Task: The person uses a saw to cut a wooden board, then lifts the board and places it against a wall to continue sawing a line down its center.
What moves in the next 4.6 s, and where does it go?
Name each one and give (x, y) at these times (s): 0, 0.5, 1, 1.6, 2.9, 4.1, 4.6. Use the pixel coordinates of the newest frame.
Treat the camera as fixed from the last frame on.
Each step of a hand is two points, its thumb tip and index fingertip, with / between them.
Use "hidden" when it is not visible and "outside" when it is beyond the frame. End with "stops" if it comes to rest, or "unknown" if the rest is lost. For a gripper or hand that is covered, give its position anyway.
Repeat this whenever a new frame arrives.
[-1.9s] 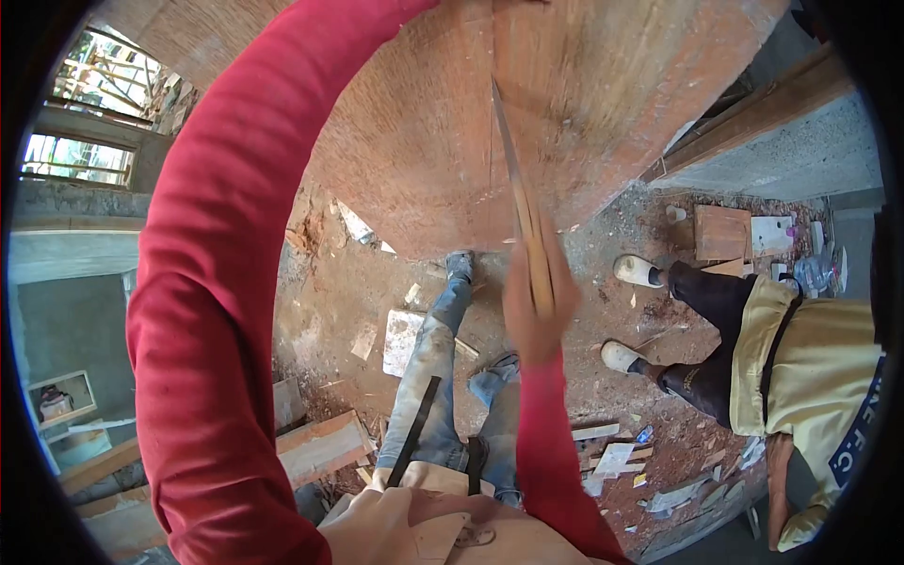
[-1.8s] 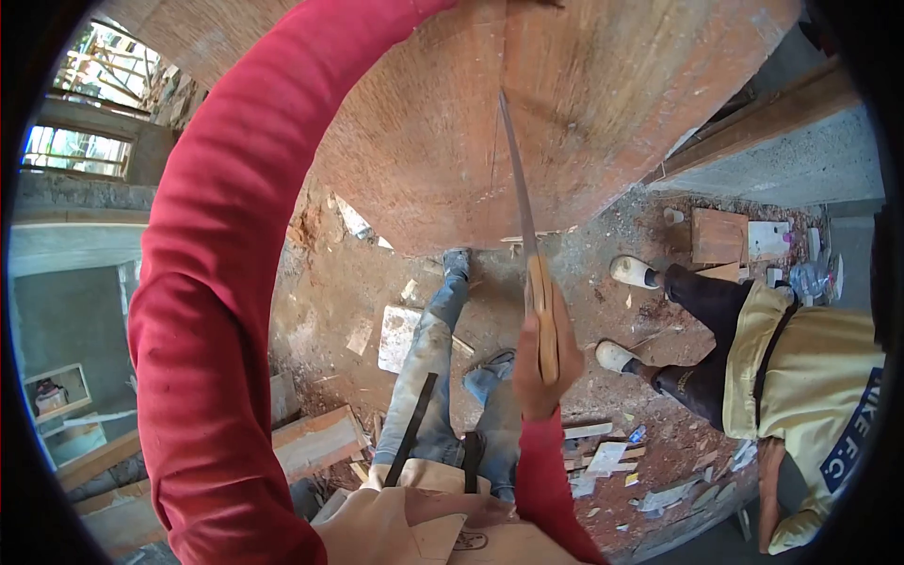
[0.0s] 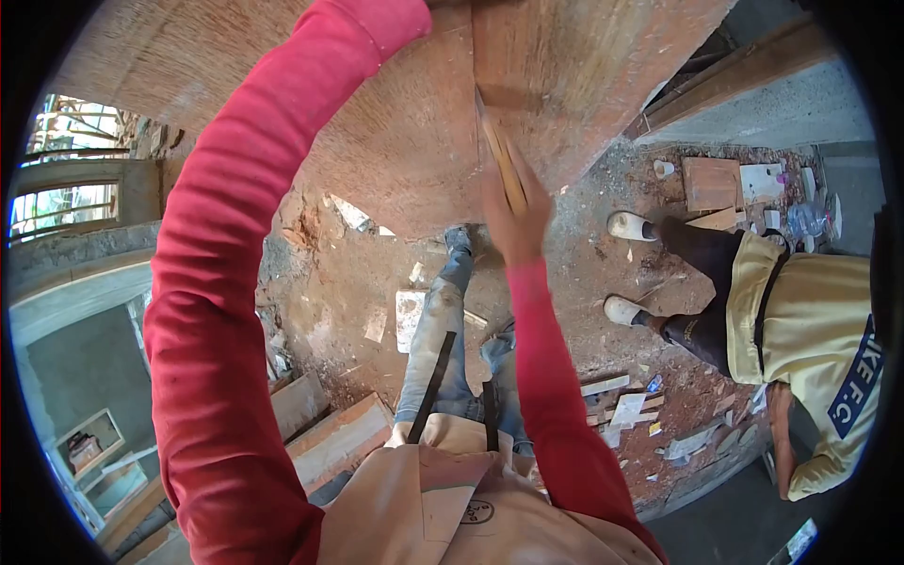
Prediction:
hand saw with wooden handle: hidden hidden (488, 127) (621, 328) (668, 437) (663, 429) (620, 365)

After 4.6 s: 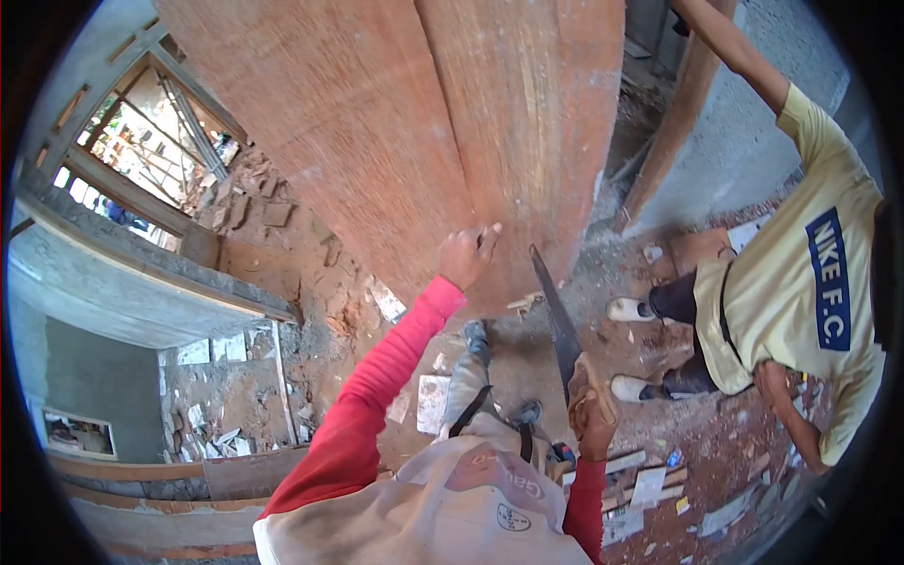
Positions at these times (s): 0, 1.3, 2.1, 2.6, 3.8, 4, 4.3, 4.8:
hand saw with wooden handle: (565, 339) (478, 219) (483, 247) (485, 243) (477, 223) (484, 223) (481, 238) (485, 245)
left hand: (496, 235)/(484, 241) (474, 142)/(465, 148) (471, 146)/(460, 144) (473, 152)/(460, 152) (470, 141)/(457, 143) (475, 148)/(466, 149) (480, 142)/(476, 138) (477, 151)/(478, 133)
right hand: (595, 390)/(582, 393) (478, 232)/(489, 220) (490, 271)/(497, 255) (486, 264)/(495, 246) (481, 244)/(490, 227) (491, 246)/(500, 225) (484, 270)/(495, 252) (491, 279)/(503, 262)

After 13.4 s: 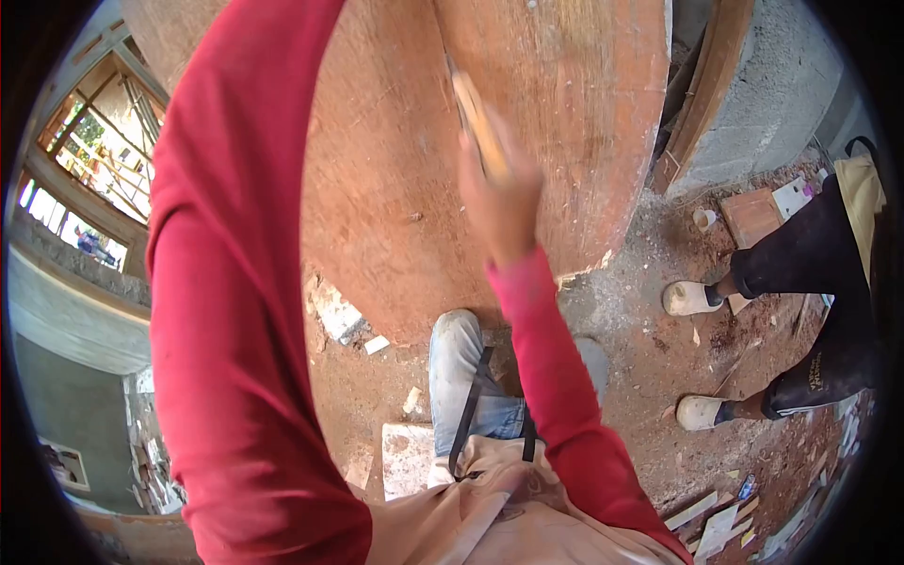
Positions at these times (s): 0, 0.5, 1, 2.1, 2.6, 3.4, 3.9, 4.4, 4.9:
hand saw with wooden handle: hidden hidden (455, 91) (466, 116) (492, 208) (466, 98) (479, 140) stops

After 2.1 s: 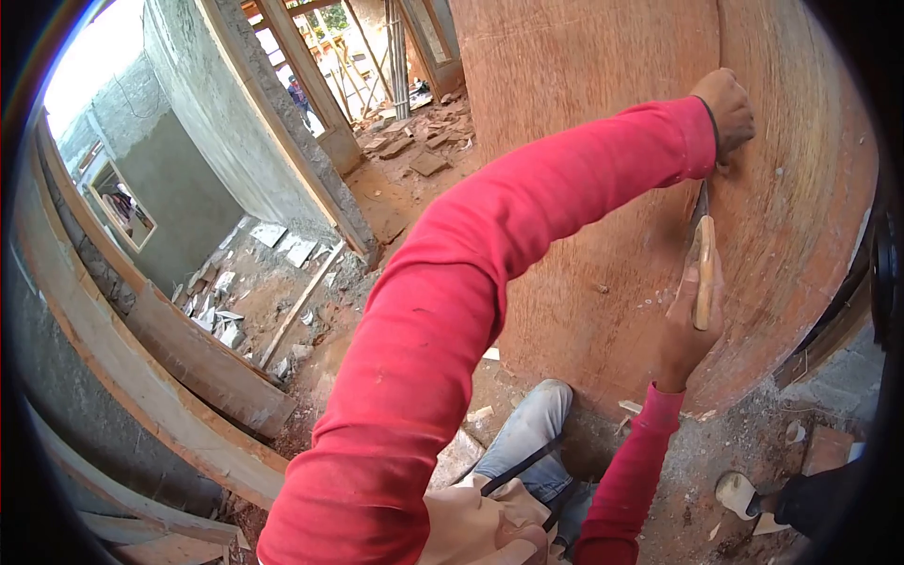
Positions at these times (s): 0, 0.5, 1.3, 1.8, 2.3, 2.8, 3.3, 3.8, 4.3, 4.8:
hand saw with wooden handle: (705, 237) (686, 315) (711, 224) (701, 259) (701, 254) (699, 257) (696, 260) (693, 246) (703, 267) (719, 259)
left hand: (720, 165)/(722, 129) (731, 162)/(727, 135) (731, 153)/(724, 132) (729, 159)/(726, 126) (737, 158)/(737, 139) (735, 165)/(738, 145) (738, 154)/(741, 152) (759, 138)/(760, 141) (751, 157)/(746, 141) (736, 164)/(739, 143)
right hand: (696, 270)/(709, 252) (665, 366)/(688, 350) (697, 246)/(714, 231) (685, 301)/(704, 285) (678, 296)/(698, 279) (681, 299)/(700, 291) (680, 293)/(694, 293) (698, 270)/(720, 250) (696, 308)/(717, 292) (706, 288)/(735, 271)

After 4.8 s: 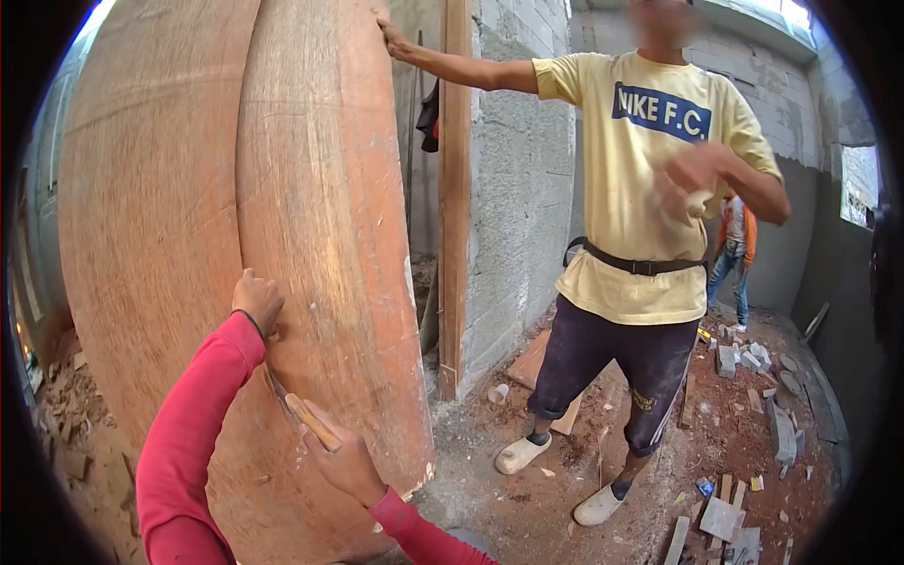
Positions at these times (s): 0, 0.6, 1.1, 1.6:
hand saw with wooden handle: (294, 404) (332, 467) (328, 463) (321, 460)
right hand: (303, 428)/(311, 400) (364, 516)/(359, 493) (359, 506)/(359, 478) (349, 503)/(351, 479)

